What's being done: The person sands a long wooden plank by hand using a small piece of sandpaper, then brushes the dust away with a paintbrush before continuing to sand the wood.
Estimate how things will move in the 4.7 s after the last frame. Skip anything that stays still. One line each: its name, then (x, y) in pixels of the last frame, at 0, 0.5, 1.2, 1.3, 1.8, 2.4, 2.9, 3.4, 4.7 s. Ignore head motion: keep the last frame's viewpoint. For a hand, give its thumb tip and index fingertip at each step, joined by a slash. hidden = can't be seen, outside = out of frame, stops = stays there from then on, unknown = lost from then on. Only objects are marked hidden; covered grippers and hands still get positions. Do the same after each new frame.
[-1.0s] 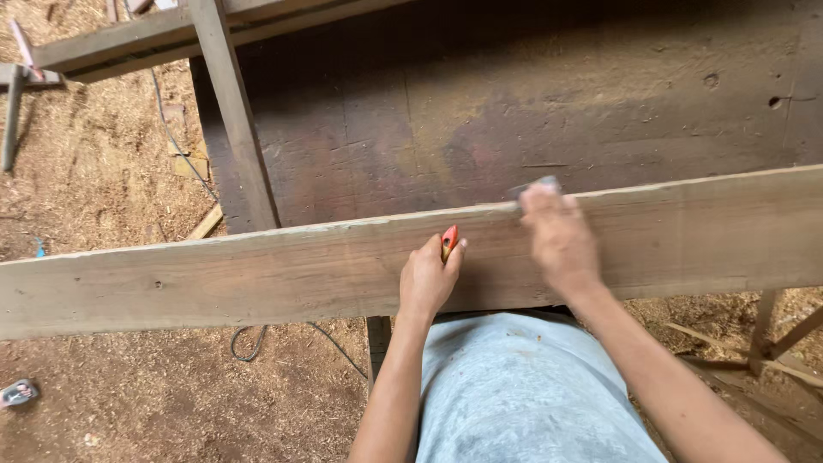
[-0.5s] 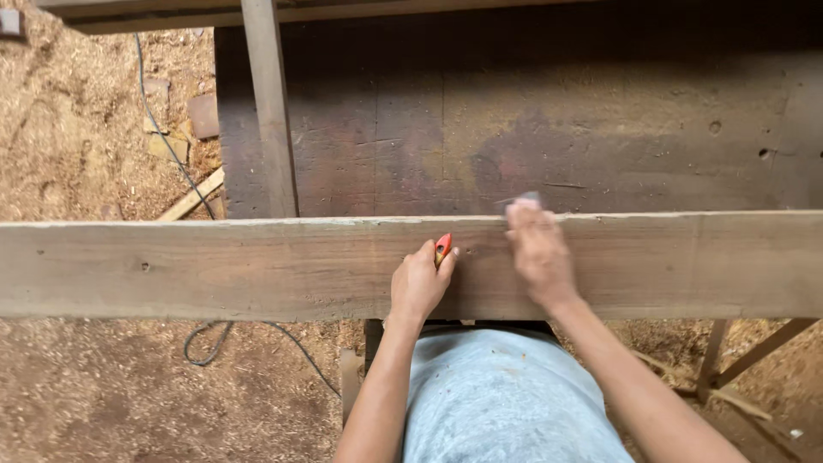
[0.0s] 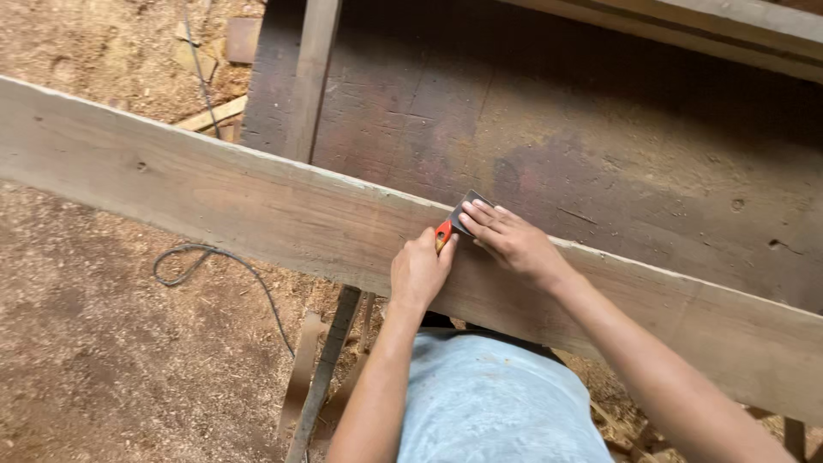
small dark piece of sandpaper: (471, 213) (466, 208) (427, 208) (409, 199) (400, 203) (345, 183) (339, 183) (286, 167) (215, 146)
paintbrush with red-tipped yellow handle: (441, 238) (425, 245) (395, 249) (383, 248) (366, 253) (339, 239) (322, 230) (329, 226) (331, 226)
left hand: (454, 239)/(435, 250) (441, 241)/(424, 255) (409, 246)/(392, 257) (397, 245)/(383, 258) (378, 246)/(365, 260) (350, 231)/(343, 250) (328, 218)/(326, 238) (334, 217)/(332, 236) (336, 221)/(333, 239)
right hand: (497, 253)/(478, 228) (476, 233)/(448, 212) (438, 232)/(408, 205) (439, 231)/(406, 208) (419, 221)/(386, 201) (384, 214)/(349, 193) (356, 199)/(322, 182) (315, 193)/(283, 177) (246, 173)/(217, 159)

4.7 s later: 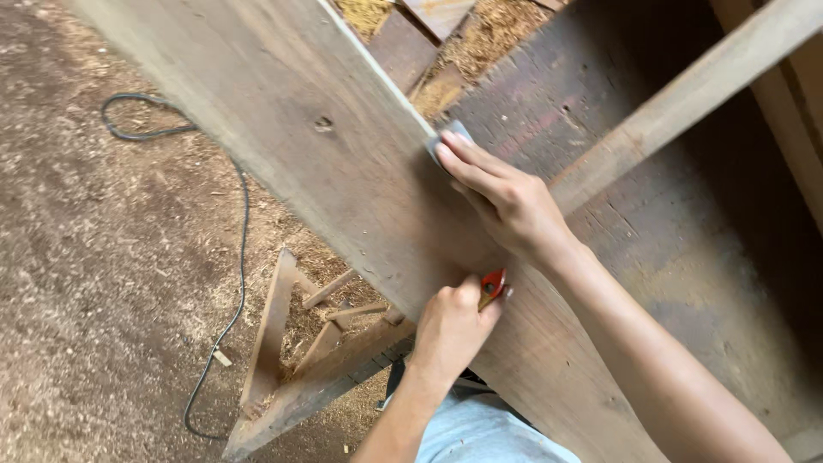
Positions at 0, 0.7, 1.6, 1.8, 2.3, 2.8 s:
small dark piece of sandpaper: (449, 143) (526, 240) (573, 305) (546, 270) (575, 314) (594, 340)
paintbrush with red-tipped yellow handle: (489, 291) (488, 294) (529, 334) (537, 338) (543, 348) (547, 351)
left hand: (505, 297)/(480, 302) (508, 296)/(478, 305) (550, 340)/(516, 338) (556, 351)/(524, 345) (561, 360)/(529, 353) (565, 356)/(534, 354)
right hand: (464, 200)/(446, 165) (541, 295)/(525, 257) (571, 324)/(565, 293) (571, 313)/(564, 283) (585, 339)/(576, 307) (600, 363)/(596, 333)

